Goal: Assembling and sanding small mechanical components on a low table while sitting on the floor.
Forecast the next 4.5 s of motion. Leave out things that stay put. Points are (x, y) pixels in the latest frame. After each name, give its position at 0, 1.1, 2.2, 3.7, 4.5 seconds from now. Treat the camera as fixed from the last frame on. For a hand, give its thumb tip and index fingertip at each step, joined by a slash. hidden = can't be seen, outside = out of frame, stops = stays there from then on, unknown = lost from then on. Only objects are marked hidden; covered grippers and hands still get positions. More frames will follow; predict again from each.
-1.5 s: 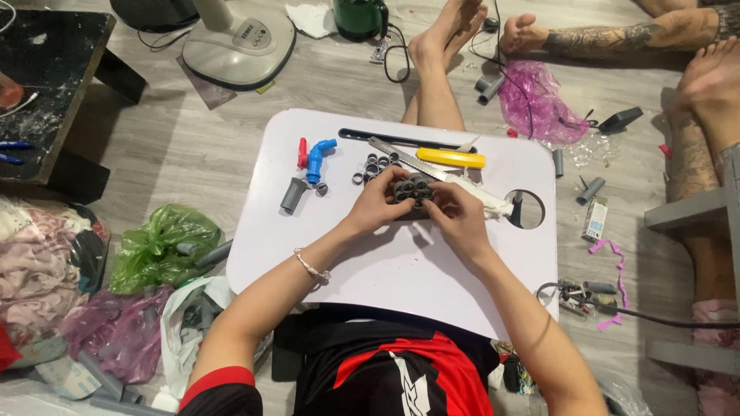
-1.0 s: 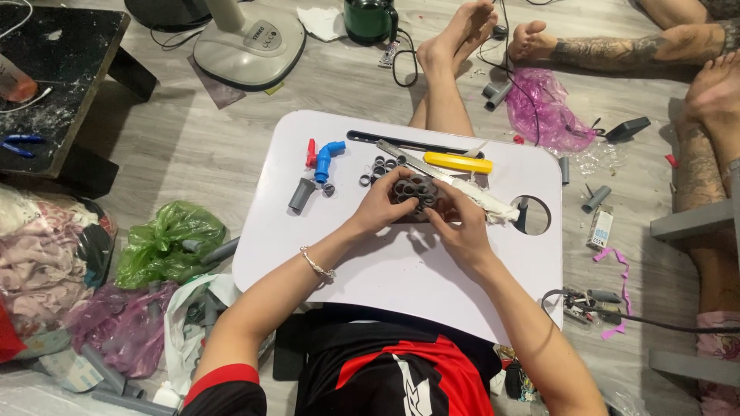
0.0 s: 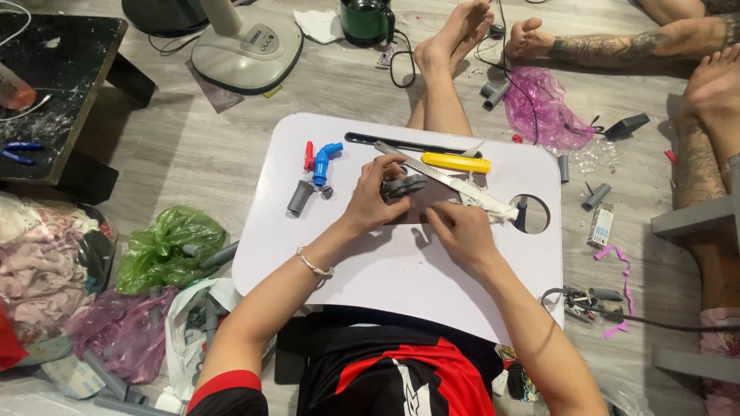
right hand: (427, 210)/(430, 216) (419, 215)/(445, 233) (414, 215)/(433, 175) (421, 216)/(431, 225) (423, 214)/(429, 184)

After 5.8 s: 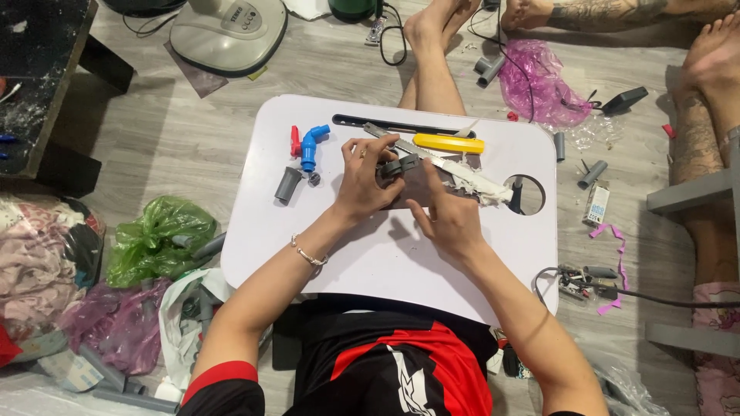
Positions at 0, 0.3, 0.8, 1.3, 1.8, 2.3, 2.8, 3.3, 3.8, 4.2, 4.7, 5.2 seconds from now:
right hand: (411, 199)/(424, 158) (415, 196)/(425, 164) (407, 202)/(429, 220) (415, 197)/(420, 189) (407, 201)/(415, 162) (418, 197)/(429, 205) (410, 195)/(417, 160) (410, 203)/(422, 205) (402, 204)/(415, 162) (406, 200)/(426, 157) (411, 203)/(431, 216) (416, 199)/(431, 213)

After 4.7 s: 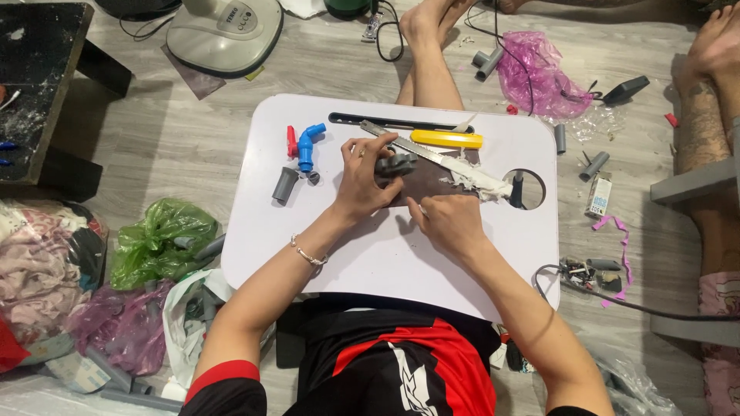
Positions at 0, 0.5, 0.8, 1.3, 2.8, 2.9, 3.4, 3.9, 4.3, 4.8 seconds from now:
right hand: (408, 202)/(430, 215) (413, 198)/(429, 212) (410, 199)/(431, 157) (412, 196)/(420, 167) (413, 196)/(430, 155) (410, 203)/(416, 166) (409, 200)/(426, 214) (408, 201)/(426, 214) (413, 206)/(427, 222) (411, 206)/(424, 216)

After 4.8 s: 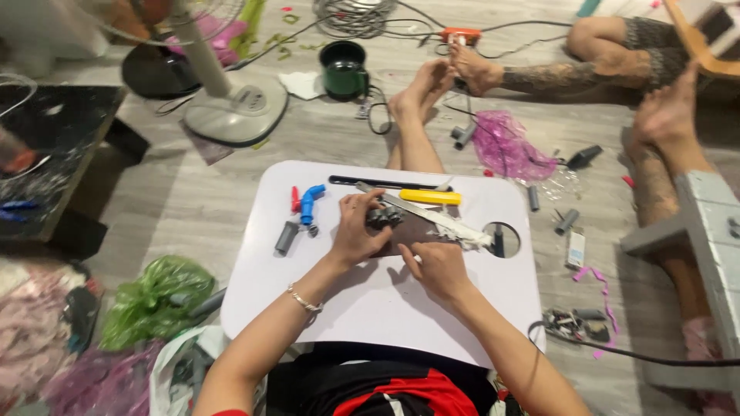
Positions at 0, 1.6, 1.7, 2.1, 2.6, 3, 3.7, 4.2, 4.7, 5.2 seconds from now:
grey pipe-ring cluster: (384, 216) (397, 240) (399, 242) (391, 231) (394, 229) (396, 227) (398, 224) (406, 223) (402, 225) (392, 216)
left hand: (390, 230)/(385, 189) (396, 246)/(409, 226) (397, 249)/(411, 227) (394, 246)/(402, 222) (390, 237)/(402, 212) (393, 237)/(402, 216) (395, 234)/(404, 213) (390, 224)/(394, 204) (391, 227)/(395, 201) (391, 220)/(383, 185)
right hand: (402, 248)/(414, 258) outside outside (403, 220)/(396, 195) (406, 236)/(403, 214) (405, 233)/(401, 215) (406, 227)/(403, 212) (424, 215)/(419, 203) (412, 230)/(410, 208) (403, 237)/(401, 209)

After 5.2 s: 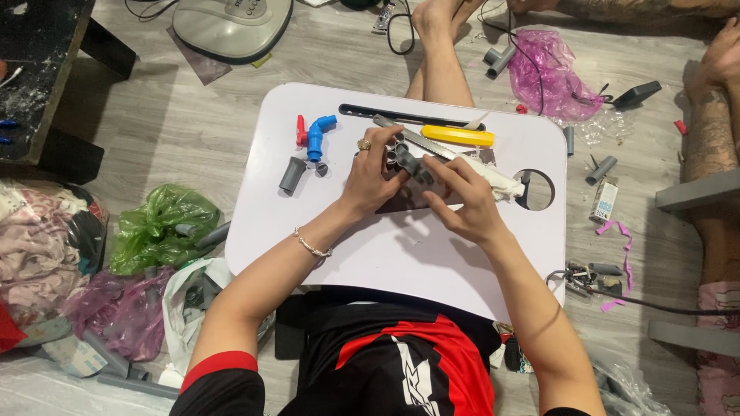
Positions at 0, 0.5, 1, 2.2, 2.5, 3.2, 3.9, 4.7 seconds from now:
grey pipe-ring cluster: (412, 164) (405, 156) (394, 150) (406, 166) (414, 169) stops
left hand: (409, 168)/(403, 126) (410, 154)/(385, 107) (402, 150)/(372, 99) (410, 165)/(412, 144) (410, 168)/(420, 147) (412, 167)/(420, 148) (390, 149)/(413, 140) (379, 148)/(410, 136)
right hand: (423, 190)/(423, 157) (421, 196)/(417, 167) (426, 184)/(436, 188) (425, 179)/(424, 160) (408, 189)/(422, 151) (418, 181)/(420, 172) (423, 178)/(428, 172) (420, 176)/(426, 167)

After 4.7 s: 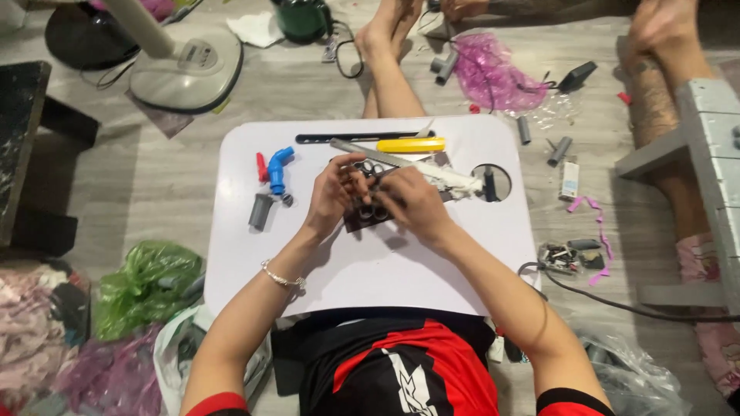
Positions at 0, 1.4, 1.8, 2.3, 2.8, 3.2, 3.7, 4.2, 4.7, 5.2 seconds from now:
grey pipe-ring cluster: (372, 185) (347, 177) (348, 181) (344, 188) (369, 192) (396, 208) (400, 225) (377, 225) (378, 236) (379, 239)
grey pipe-ring cluster: (372, 210) (374, 204) (371, 206) (367, 208) (367, 169) (386, 174) (369, 188) (347, 182) (344, 188) (345, 193)
left hand: (330, 173)/(362, 157) (357, 183)/(339, 144) (358, 187)/(341, 147) (354, 196)/(344, 158) (373, 201)/(379, 183) (389, 220)/(402, 204) (403, 234)/(415, 225) (383, 224)/(389, 217) (382, 231)/(386, 226) (382, 233)/(387, 227)
right hand: (377, 192)/(382, 182) (381, 197)/(402, 217) (380, 196)/(401, 215) (383, 198)/(387, 200) (388, 165)/(375, 164) (401, 192)/(390, 194) (385, 205)/(380, 203) (362, 192)/(356, 182) (367, 202)/(367, 186) (371, 206)/(370, 192)

